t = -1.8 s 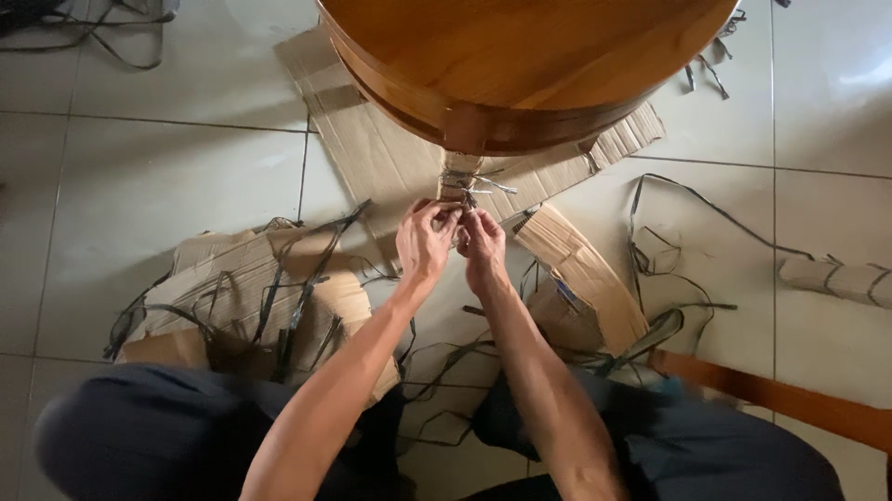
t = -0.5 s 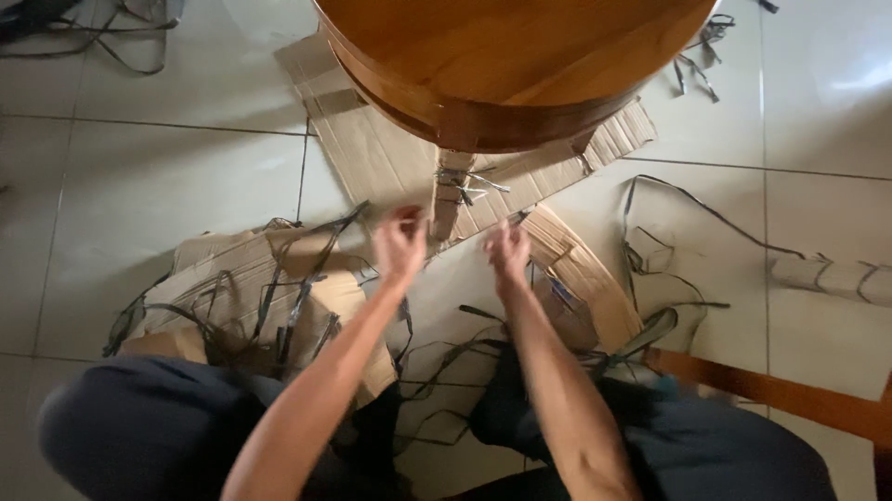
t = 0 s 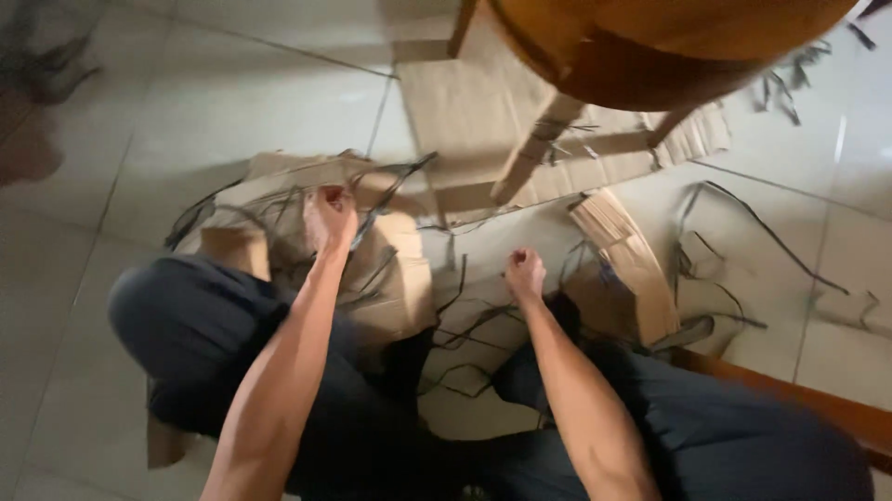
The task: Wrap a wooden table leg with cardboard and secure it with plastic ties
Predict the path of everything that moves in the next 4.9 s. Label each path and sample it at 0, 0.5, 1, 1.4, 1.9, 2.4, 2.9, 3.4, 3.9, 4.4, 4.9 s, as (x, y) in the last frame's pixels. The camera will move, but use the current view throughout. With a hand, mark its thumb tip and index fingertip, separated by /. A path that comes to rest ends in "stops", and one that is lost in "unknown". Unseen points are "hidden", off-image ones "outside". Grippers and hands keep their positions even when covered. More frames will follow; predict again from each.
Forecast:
black plastic tie: hidden (380, 256) (392, 231) (450, 227) (536, 204) (491, 208) (485, 214) (509, 209) (508, 212) (507, 210) (506, 204)
left hand: (346, 196)/(341, 197) (390, 260)/(383, 265) (374, 197)/(375, 204) (365, 190)/(362, 193) (511, 156)/(520, 137) (475, 182)/(467, 196) (477, 238)/(476, 230) (500, 205)/(503, 204) (503, 199)/(505, 203) (500, 189)/(496, 205) (503, 198)/(495, 213)
right hand: (513, 259)/(513, 263) (482, 259)/(486, 264) (396, 238)/(396, 236) (534, 232)/(532, 235) (541, 188)/(543, 181) (531, 201)/(528, 198) (491, 204)/(489, 214) (516, 208)/(510, 225) (515, 227)/(501, 235) (517, 228)/(507, 237) (526, 196)/(518, 204)

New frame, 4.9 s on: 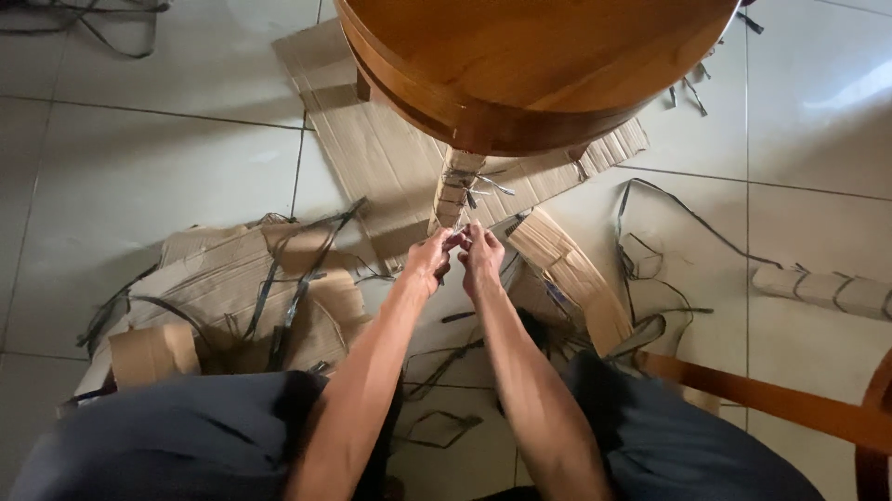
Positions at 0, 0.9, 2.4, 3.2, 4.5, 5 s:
black plastic tie: (457, 234) (461, 231) (465, 219) (454, 223) (470, 220) (466, 228)
left hand: (452, 229)/(447, 246) (454, 235)/(452, 235) (433, 218)/(436, 233) (420, 221)/(430, 231) (462, 227)/(453, 231) (458, 225)/(446, 231)
right hand: (476, 222)/(470, 231) (472, 223)/(468, 230) (514, 215)/(513, 217) (487, 223)/(496, 203) (485, 212)/(486, 216) (479, 223)/(477, 230)

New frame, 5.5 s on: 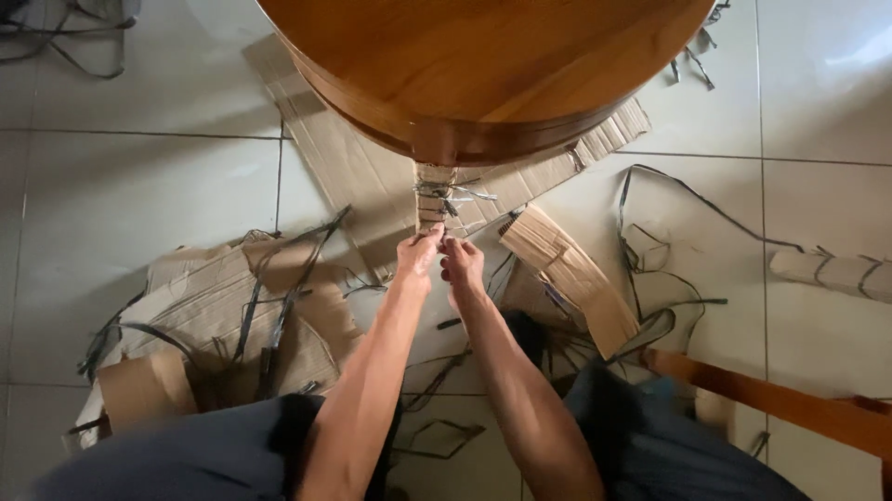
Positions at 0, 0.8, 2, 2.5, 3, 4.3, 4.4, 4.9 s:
black plastic tie: (442, 231) (441, 227) (445, 224) (447, 222) stops
black plastic tie: hidden hidden hidden hidden hidden (259, 264) (259, 264) (280, 266)
left hand: (440, 228)/(439, 236) (437, 232)/(430, 234) (441, 233)/(440, 231) (438, 231)/(437, 230) (435, 226)/(427, 230) (298, 300)/(280, 289) (296, 302)/(277, 288) (282, 294)/(278, 283)
right hand: (445, 236)/(445, 242) (450, 222)/(446, 232) (459, 217)/(454, 236) (460, 214)/(457, 219) (489, 201)/(486, 203) (454, 298)/(456, 296) stops

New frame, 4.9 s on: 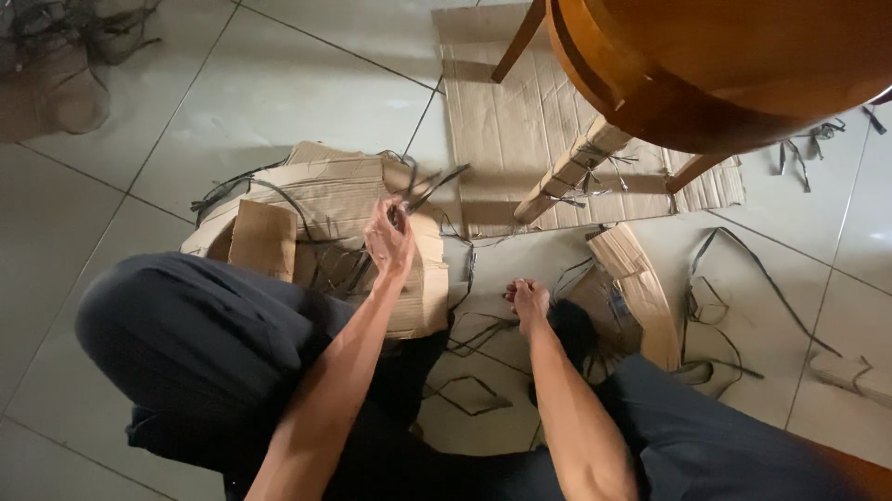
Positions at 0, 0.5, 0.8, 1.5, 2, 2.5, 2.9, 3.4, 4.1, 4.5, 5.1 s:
black plastic tie: (404, 188) (402, 170) (415, 180) (418, 183) (459, 212) (510, 240) (548, 240) (546, 229) (515, 230) (524, 231) (511, 236)
left hand: (398, 210)/(399, 200) (388, 194)/(395, 182) (405, 187)/(418, 180) (413, 188)/(429, 176) (453, 213)/(466, 191) (478, 223)/(478, 209) (525, 194)/(544, 175) (536, 203)/(537, 204) (495, 236)/(490, 239) (497, 229)/(494, 231) (489, 223)/(484, 229)
right hand: (520, 280)/(515, 283) (517, 279)/(514, 282) (514, 276)/(511, 279) (508, 269)/(504, 273) (462, 213)/(455, 211) (540, 253)/(541, 254) (559, 229)/(563, 222) (552, 231)/(552, 232) (534, 238)/(529, 224) (546, 243)/(565, 238) (507, 259)/(510, 251)

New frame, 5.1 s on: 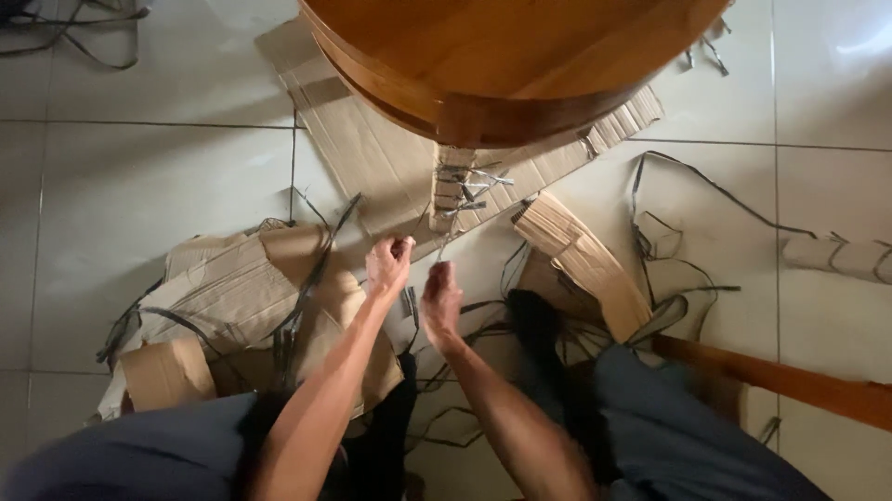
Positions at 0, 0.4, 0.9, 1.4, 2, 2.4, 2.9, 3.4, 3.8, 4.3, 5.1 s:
left hand: (408, 239)/(407, 246) (426, 248)/(424, 252) (415, 251)/(414, 253) (426, 262)/(428, 259) (429, 249)/(431, 246) (437, 247)/(438, 254) (421, 224)/(437, 227) (439, 247)/(436, 243) (422, 246)/(419, 254) (436, 262)/(433, 259) (406, 253)/(395, 259)
right hand: (437, 274)/(438, 263) (422, 286)/(425, 262) (428, 255)/(427, 248) (441, 237)/(441, 237) (455, 241)/(449, 229) (450, 245)/(444, 236) (446, 232)/(442, 240) (446, 241)/(446, 246) (462, 247)/(455, 247) (481, 226)/(475, 232) (497, 215)/(491, 220)

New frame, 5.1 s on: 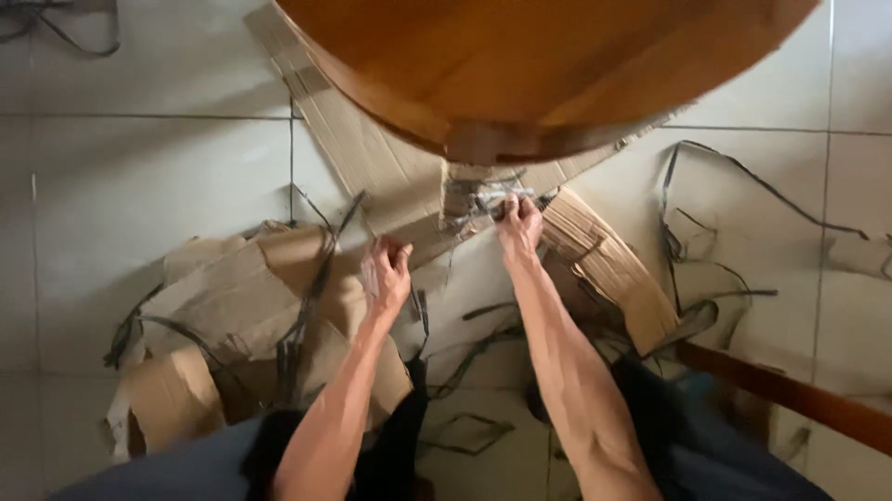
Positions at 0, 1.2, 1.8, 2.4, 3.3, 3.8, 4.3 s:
left hand: (412, 244)/(401, 250) (408, 257)/(401, 259) (452, 231)/(434, 231) (451, 231)/(448, 241) (453, 234)/(440, 239) (454, 233)/(444, 235) (443, 236)/(439, 236)
right hand: (508, 200)/(502, 205) (473, 213)/(468, 220) (473, 218)/(467, 226) (463, 240)/(451, 245) (464, 236)/(456, 240) (466, 227)/(458, 239) (478, 222)/(471, 233)

